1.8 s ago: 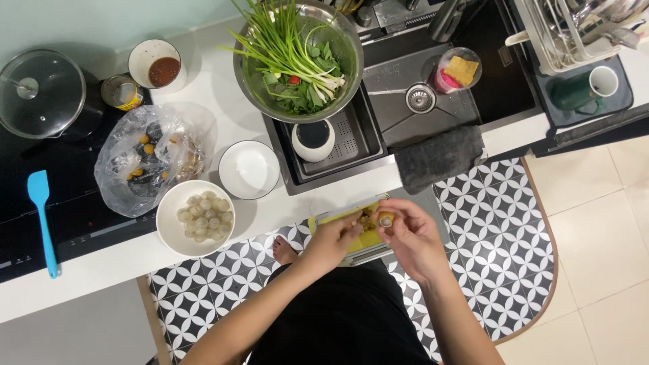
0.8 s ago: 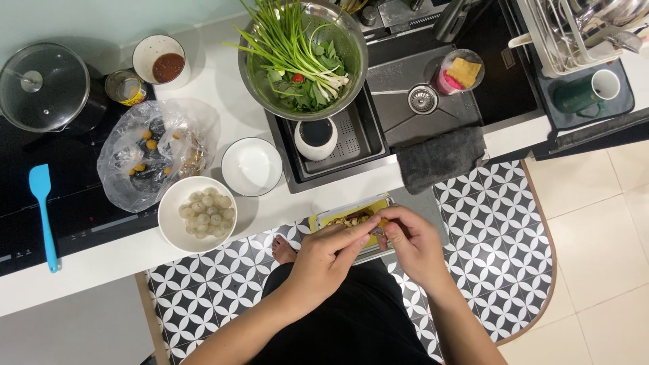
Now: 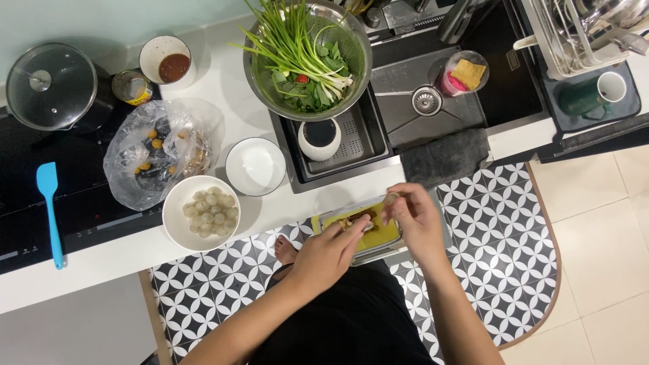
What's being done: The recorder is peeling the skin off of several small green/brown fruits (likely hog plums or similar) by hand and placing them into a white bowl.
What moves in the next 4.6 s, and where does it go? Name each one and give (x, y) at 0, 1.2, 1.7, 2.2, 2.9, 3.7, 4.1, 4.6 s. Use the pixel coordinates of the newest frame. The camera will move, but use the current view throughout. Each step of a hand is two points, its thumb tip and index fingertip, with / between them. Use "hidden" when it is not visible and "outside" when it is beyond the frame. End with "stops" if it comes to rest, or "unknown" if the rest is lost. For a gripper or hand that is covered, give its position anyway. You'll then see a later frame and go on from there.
small round longan fruit: (390, 202) (379, 228) (382, 230) (388, 234) (388, 227) (374, 223) (374, 219) (370, 216)
left hand: (358, 237)/(368, 213) (356, 247)/(371, 221) (355, 249)/(370, 219) (359, 230)/(368, 210) (371, 247)/(380, 217) (359, 233)/(366, 212) (353, 229)/(365, 215) (355, 230)/(363, 210)
right hand: (394, 199)/(386, 193) (377, 236)/(374, 222) (376, 241)/(375, 223) (383, 243)/(389, 220) (382, 240)/(388, 220) (369, 229)/(374, 212) (371, 226)/(370, 207) (369, 224)/(371, 206)

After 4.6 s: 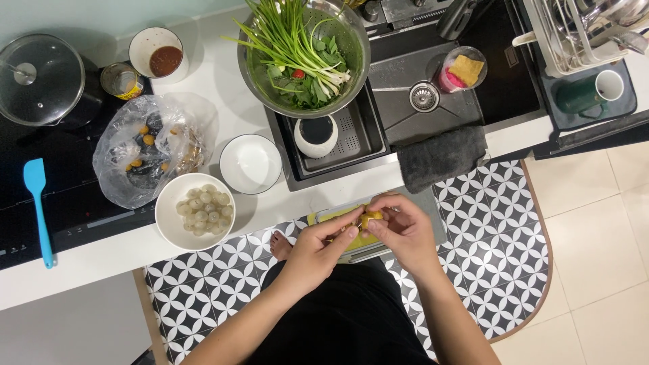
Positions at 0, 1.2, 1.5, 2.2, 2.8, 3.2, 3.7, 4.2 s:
small paring knife: (358, 222) (362, 224) (361, 224) hidden hidden hidden hidden (420, 121)
white bin lid: (361, 254) (361, 254) (361, 254) (361, 254) (332, 263) (372, 260) (395, 239) (386, 231)
small round longan fruit: (371, 218) (372, 217) (372, 218) (239, 228) hidden hidden hidden hidden
left hand: (356, 233)/(364, 212) (358, 237)/(367, 208) (357, 231)/(368, 207) (357, 247)/(362, 231) (338, 273)/(334, 242) (340, 260)/(346, 238) (356, 236)/(348, 216) (434, 127)/(438, 125)
right hand: (369, 226)/(372, 208) (375, 222)/(380, 207) (373, 226)/(379, 209) (239, 233)/(241, 220) (350, 215)/(345, 216) (417, 228)/(409, 231) (458, 173)/(452, 178) (421, 49)/(419, 29)

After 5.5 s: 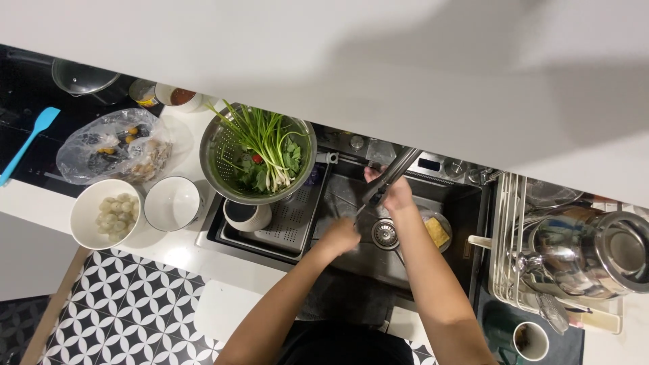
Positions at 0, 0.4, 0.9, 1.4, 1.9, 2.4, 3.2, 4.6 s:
small paring knife: (358, 215) (346, 237) (396, 224) (480, 203) (436, 235) (234, 294) (187, 317) (90, 216)
white bowl of peeled fruit: (105, 214) (105, 214) (105, 214) (105, 214) (105, 214) (105, 214) (105, 214) (121, 212)
small white dark-rimmed bowl: (171, 204) (171, 204) (171, 204) (171, 204) (171, 204) (171, 204) (171, 204) (200, 242)
white bin lid: (227, 312) (227, 312) (227, 312) (227, 312) (227, 312) (237, 313) (217, 335) (217, 339)
blue towel: hidden hidden (464, 156) (491, 184) (491, 180) (473, 109) stops
left hand: (355, 235)/(350, 235) (337, 253)/(336, 245) (369, 265)/(370, 257) (477, 234)/(461, 202) (434, 274)/(427, 246) (239, 296)/(236, 294) (199, 323)/(193, 300) (100, 227)/(110, 229)
right hand: (386, 168)/(383, 169) (440, 155)/(444, 150) (507, 142)/(509, 134) (501, 209)/(484, 206) (486, 195)/(485, 189) (278, 335)/(286, 329) (247, 353)/(259, 329) (211, 259)/(232, 245)

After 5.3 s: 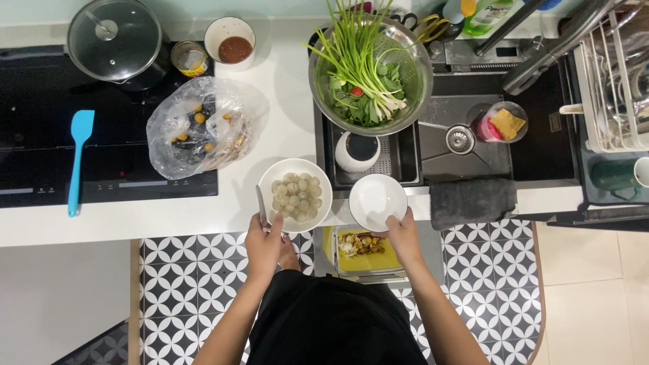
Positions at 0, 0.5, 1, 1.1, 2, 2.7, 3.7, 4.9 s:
small paring knife: (262, 209) (246, 218) (315, 222) (337, 227) (408, 239) (394, 242) (392, 238) (400, 239)
small round longan fruit: hidden hidden (330, 206) (355, 216) (417, 230) (406, 227) (410, 228) (416, 231)
left hand: (279, 215)/(272, 217) (258, 231)/(246, 195) (313, 229)/(317, 193) (324, 232)/(343, 211) (404, 248)/(414, 223) (389, 255)/(397, 217) (388, 248)/(396, 221) (397, 251)/(404, 220)
right hand: (391, 217)/(396, 204) (299, 212)/(289, 194) (333, 217)/(330, 199) (357, 227)/(357, 209) (410, 240)/(426, 239) (405, 238)/(409, 214) (407, 232)/(408, 214) (415, 237)/(422, 222)

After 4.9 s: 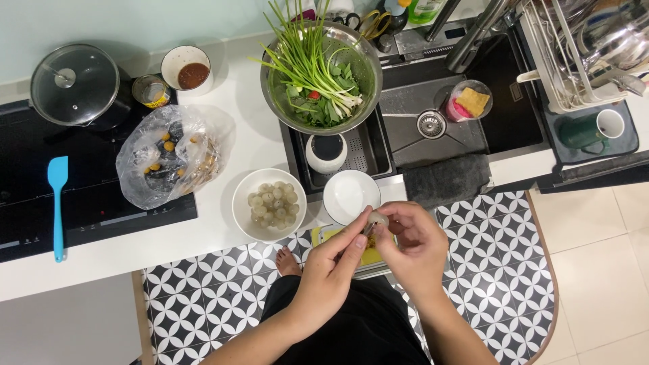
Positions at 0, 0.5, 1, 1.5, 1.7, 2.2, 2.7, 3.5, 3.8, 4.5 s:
small paring knife: (366, 230) (366, 232) (362, 230) (360, 232) (363, 235) (366, 243) (368, 249) (367, 244) (354, 247) (326, 255)
small round longan fruit: (378, 220) (377, 218) (376, 220) (371, 226) (373, 229) (382, 250) (375, 250) (372, 243) hidden hidden
left hand: (364, 243)/(369, 211) (365, 243)/(369, 208) (360, 239)/(368, 214) (359, 247)/(357, 205) (363, 247)/(366, 206) (371, 259)/(380, 242) (362, 253)/(371, 238) (363, 250)/(371, 230) (356, 252)/(352, 234) (326, 260)/(323, 258)
right hand: (379, 226)/(383, 211) (375, 228)/(375, 204) (376, 229)/(376, 209) (370, 236)/(370, 217) (374, 233)/(378, 221) (387, 244)/(380, 243) (378, 244)/(373, 248) (374, 239)/(369, 239) (376, 243)/(375, 243) (316, 195)/(313, 188)

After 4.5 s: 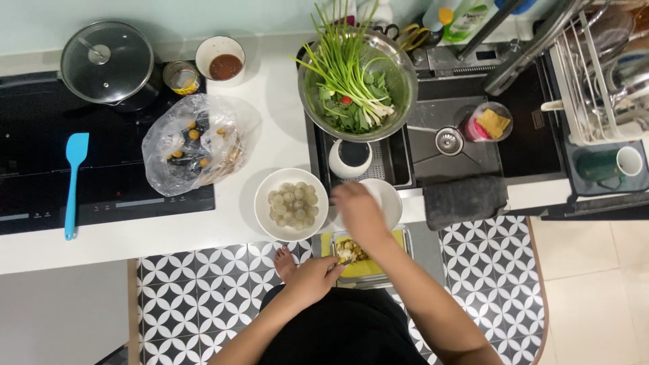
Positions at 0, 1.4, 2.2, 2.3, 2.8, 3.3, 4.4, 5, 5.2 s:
small paring knife: (342, 262) (405, 253) (391, 241) (402, 247) (398, 252) (404, 251) (406, 252) stops
small round longan fruit: hidden (413, 245) (408, 232) (411, 235) (414, 242) stops
left hand: (342, 267)/(338, 265) (400, 267)/(411, 234) (388, 256)/(391, 221) (399, 261)/(407, 223) (396, 265)/(401, 231) (402, 263)/(409, 230) (404, 264)/(411, 230) (400, 269)/(404, 227) (403, 269)/(410, 229)
right hand: (338, 201)/(336, 195) (408, 260)/(411, 234) (409, 241)/(414, 222) (408, 248)/(410, 222) (412, 251)/(416, 230) (410, 247)/(425, 233) (413, 247)/(414, 228) (418, 248)/(418, 227) (414, 253)/(417, 228)

